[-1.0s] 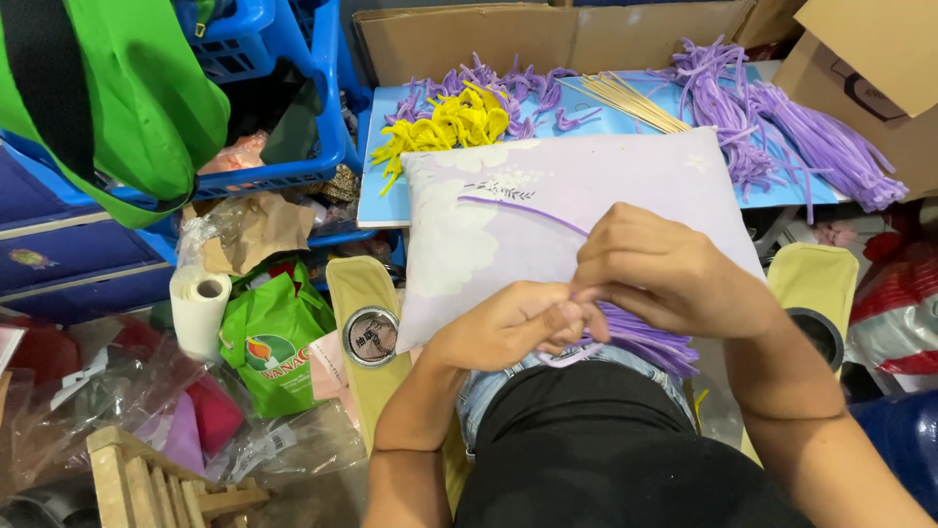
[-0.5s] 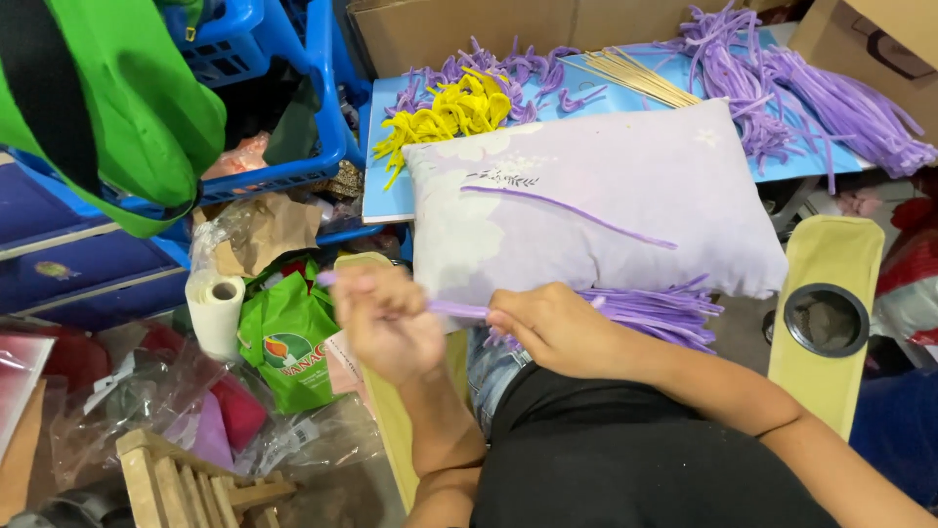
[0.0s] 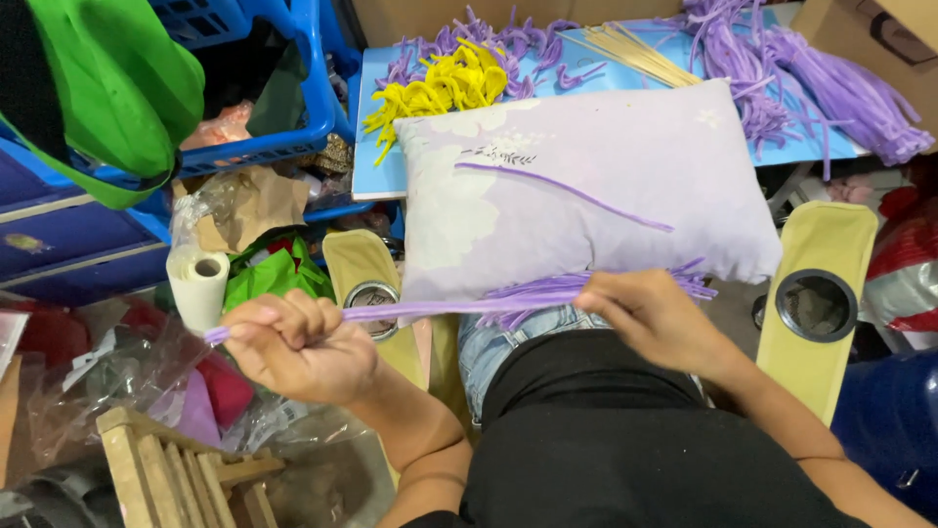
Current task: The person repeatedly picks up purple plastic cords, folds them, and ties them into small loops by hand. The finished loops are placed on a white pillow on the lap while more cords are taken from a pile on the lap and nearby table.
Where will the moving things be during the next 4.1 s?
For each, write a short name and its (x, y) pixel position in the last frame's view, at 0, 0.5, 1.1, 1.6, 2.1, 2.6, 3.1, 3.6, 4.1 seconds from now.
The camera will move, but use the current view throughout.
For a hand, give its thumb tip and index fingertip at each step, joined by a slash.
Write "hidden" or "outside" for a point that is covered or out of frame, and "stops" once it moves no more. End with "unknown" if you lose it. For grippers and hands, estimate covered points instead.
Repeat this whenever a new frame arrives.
small bunch of purple cords: (422, 308) (545, 301) (553, 339) (555, 368) (552, 377) (545, 377) (541, 378) hidden hidden
left hand: (231, 331)/(267, 322) (499, 240)/(530, 251) (587, 264)/(605, 299) (611, 288)/(606, 324) (617, 313)/(630, 352) (609, 306)/(609, 345) (600, 318)/(589, 356) (605, 300)/(591, 309) (578, 264)/(592, 270)
right hand: (581, 297)/(594, 320) (605, 264)/(608, 271) (598, 258)/(601, 263) (611, 289)/(616, 287) (630, 306)/(635, 296) (621, 291)/(617, 276) (626, 304)/(621, 295) (621, 281)/(620, 283) (589, 262)/(590, 263)

